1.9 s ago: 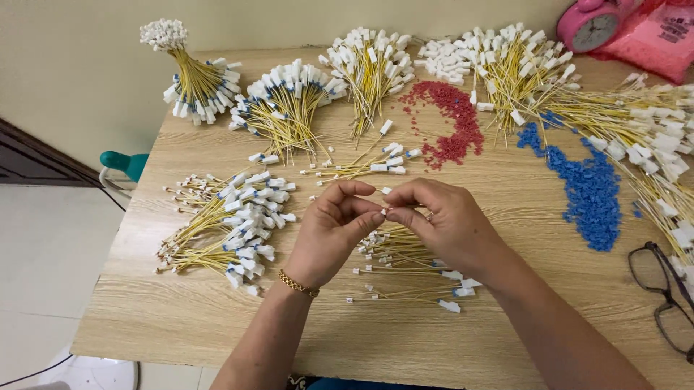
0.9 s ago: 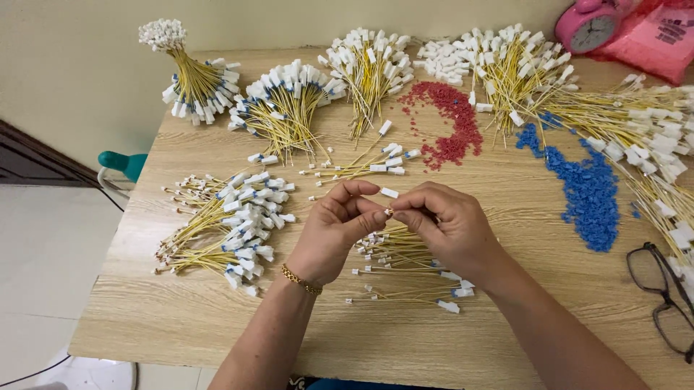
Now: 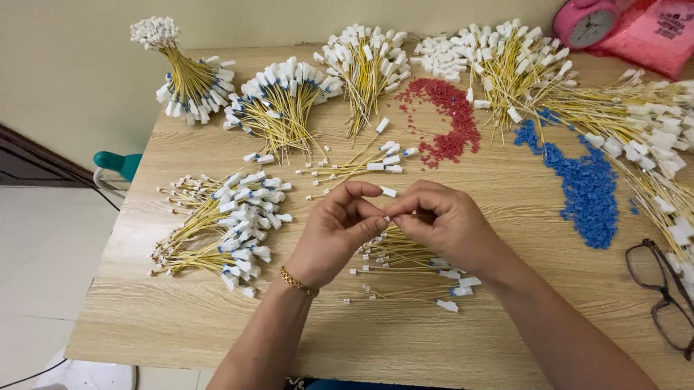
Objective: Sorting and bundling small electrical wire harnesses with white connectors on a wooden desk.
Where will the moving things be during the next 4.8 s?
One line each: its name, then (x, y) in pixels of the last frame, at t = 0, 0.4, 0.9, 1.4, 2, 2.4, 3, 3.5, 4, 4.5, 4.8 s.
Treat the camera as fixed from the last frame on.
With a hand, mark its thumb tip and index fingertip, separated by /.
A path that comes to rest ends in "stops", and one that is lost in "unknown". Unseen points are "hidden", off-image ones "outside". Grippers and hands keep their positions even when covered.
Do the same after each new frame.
yellow wire with white connector: (352, 190) (352, 190) (352, 190) (357, 193) (361, 190) (376, 188) (405, 205) (408, 209) (406, 213) (407, 219) (411, 221)
left hand: (383, 222)/(380, 194) (371, 230)/(372, 212) (302, 206)/(302, 198) (317, 205)/(314, 206) (317, 205)/(313, 207) (348, 198)/(347, 195) (376, 207)/(370, 188) (377, 212)/(373, 188) (375, 213)/(370, 183) (376, 214)/(376, 185) (314, 192)/(313, 187)
right hand: (401, 222)/(391, 216) (407, 206)/(401, 202) (456, 161)/(461, 158) (420, 173)/(428, 172) (451, 162)/(457, 163) (428, 182)/(423, 175) (391, 208)/(390, 199) (392, 213)/(392, 206) (393, 215)/(384, 209) (392, 222)/(386, 211) (402, 206)/(396, 201)

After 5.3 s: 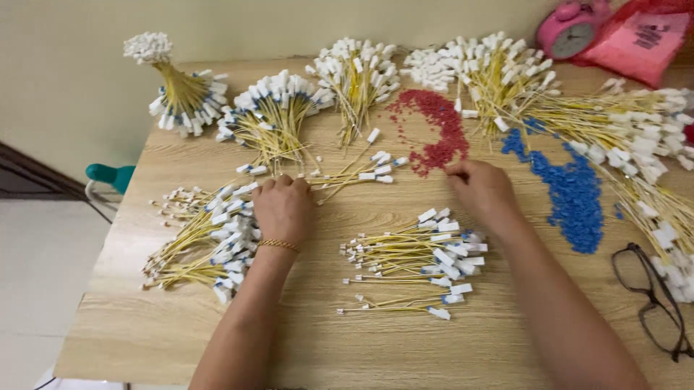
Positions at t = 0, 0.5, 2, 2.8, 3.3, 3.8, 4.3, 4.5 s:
yellow wire with white connector: (332, 180) (341, 175) (393, 205) (398, 207) (401, 221) (404, 222) hidden hidden
left hand: (307, 190)/(304, 192) (324, 188)/(324, 183) (362, 201)/(362, 193) (369, 209)/(363, 185) (371, 222)/(365, 194) (312, 185)/(310, 175) (330, 179)/(326, 175) (323, 178)/(321, 180)
right hand: (450, 180)/(449, 172) (438, 178)/(437, 171) (390, 202)/(383, 194) (380, 210)/(381, 206) (387, 223)/(381, 219) (386, 219)/(380, 211) (449, 181)/(448, 171) (461, 178)/(460, 169)

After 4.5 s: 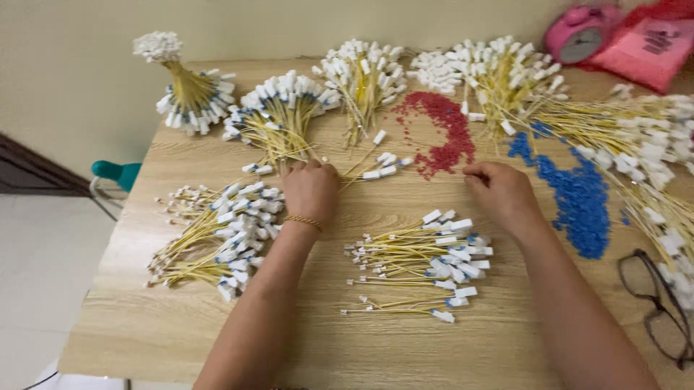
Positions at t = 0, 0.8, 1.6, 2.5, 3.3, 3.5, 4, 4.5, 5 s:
yellow wire with white connector: (344, 178) (353, 162) (347, 165) (399, 180) (411, 215) (414, 216) (417, 221) (406, 228) hidden
left hand: (330, 178)/(328, 179) (331, 163)/(331, 157) (319, 169)/(318, 160) (356, 197)/(359, 186) (382, 215)/(376, 194) (381, 218)/(378, 195) (383, 220)/(380, 193) (367, 229)/(366, 204) (305, 185)/(312, 180)
right hand: (468, 180)/(467, 171) (468, 180)/(469, 174) (464, 184)/(468, 178) (455, 177)/(449, 180) (396, 214)/(394, 205) (394, 217)/(393, 206) (406, 221)/(396, 214) (387, 228)/(381, 220) (472, 182)/(471, 172)

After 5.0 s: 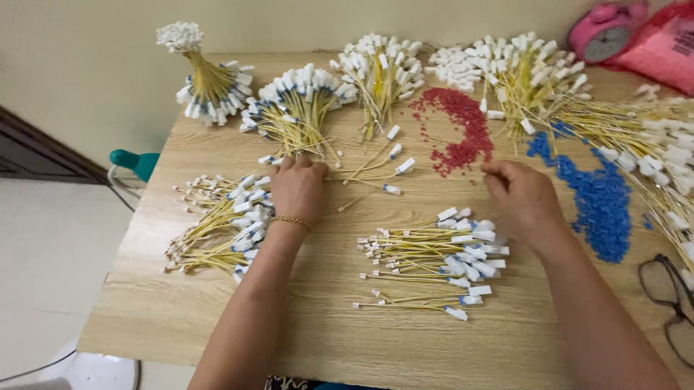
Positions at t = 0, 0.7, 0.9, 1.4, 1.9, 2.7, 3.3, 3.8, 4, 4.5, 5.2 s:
yellow wire with white connector: (357, 181) (366, 169) (378, 155) (409, 199) (424, 207) (427, 213) (429, 216) (427, 216) (427, 216) (429, 218) hidden
left hand: (317, 178)/(324, 174) (332, 162)/(332, 156) (335, 171)/(333, 163) (381, 195)/(382, 186) (389, 205)/(394, 196) (390, 209)/(388, 188) (387, 208)/(388, 189) (386, 209)/(389, 190) (388, 210)/(389, 191) (398, 217)/(396, 197) (344, 202)/(337, 198)
right hand: (488, 180)/(487, 169) (474, 182)/(483, 183) (481, 178)/(484, 177) (425, 204)/(419, 194) (412, 205)/(413, 195) (410, 214)/(411, 207) (411, 217)/(408, 208) (409, 216)/(405, 211) (410, 217)/(406, 210) (411, 217)/(405, 211) (476, 184)/(472, 174)

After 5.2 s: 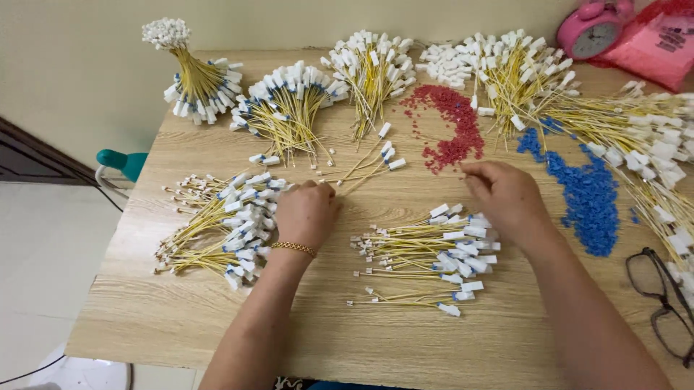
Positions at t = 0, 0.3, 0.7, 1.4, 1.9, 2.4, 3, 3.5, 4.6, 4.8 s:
yellow wire with white connector: (365, 181) (366, 176) (368, 177) (415, 203) (416, 202) (417, 207) (420, 210) (417, 215) (413, 210) (414, 209)
left hand: (338, 200)/(330, 197) (336, 188)/(327, 188) (333, 186)/(331, 181) (379, 200)/(382, 192) (382, 204)/(379, 187) (387, 209)/(386, 189) (388, 209)/(385, 182) (388, 219)/(388, 196) (377, 211)/(379, 196) (374, 209)/(375, 192)
right hand: (468, 181)/(464, 171) (464, 180)/(468, 174) (458, 174)/(467, 173) (410, 209)/(400, 200) (405, 204)/(404, 199) (401, 209)/(402, 202) (409, 212)/(402, 206) (403, 219)/(396, 212) (392, 211)/(389, 204) (397, 208)/(395, 202)

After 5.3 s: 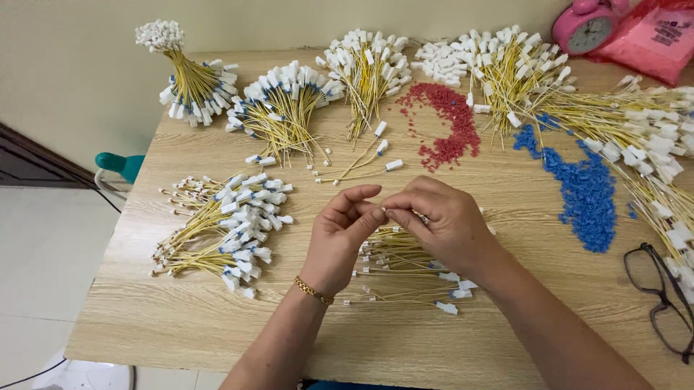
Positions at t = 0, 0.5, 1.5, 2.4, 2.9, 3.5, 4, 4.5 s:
yellow wire with white connector: (356, 175) (356, 175) (356, 175) (361, 173) (390, 188) (394, 196) (400, 195) (404, 201)
left hand: (378, 214)/(376, 191) (372, 210)/(375, 188) (349, 197)/(351, 183) (324, 171)/(323, 171) (350, 194)/(352, 184) (360, 197)/(363, 188) (373, 197)/(376, 190) (373, 200)/(369, 183)
right hand: (391, 214)/(387, 207) (392, 214)/(387, 205) (393, 210)/(386, 202) (451, 174)/(455, 169) (455, 168)/(461, 167) (451, 178)/(454, 175) (418, 182)/(411, 179) (397, 201)/(392, 194)

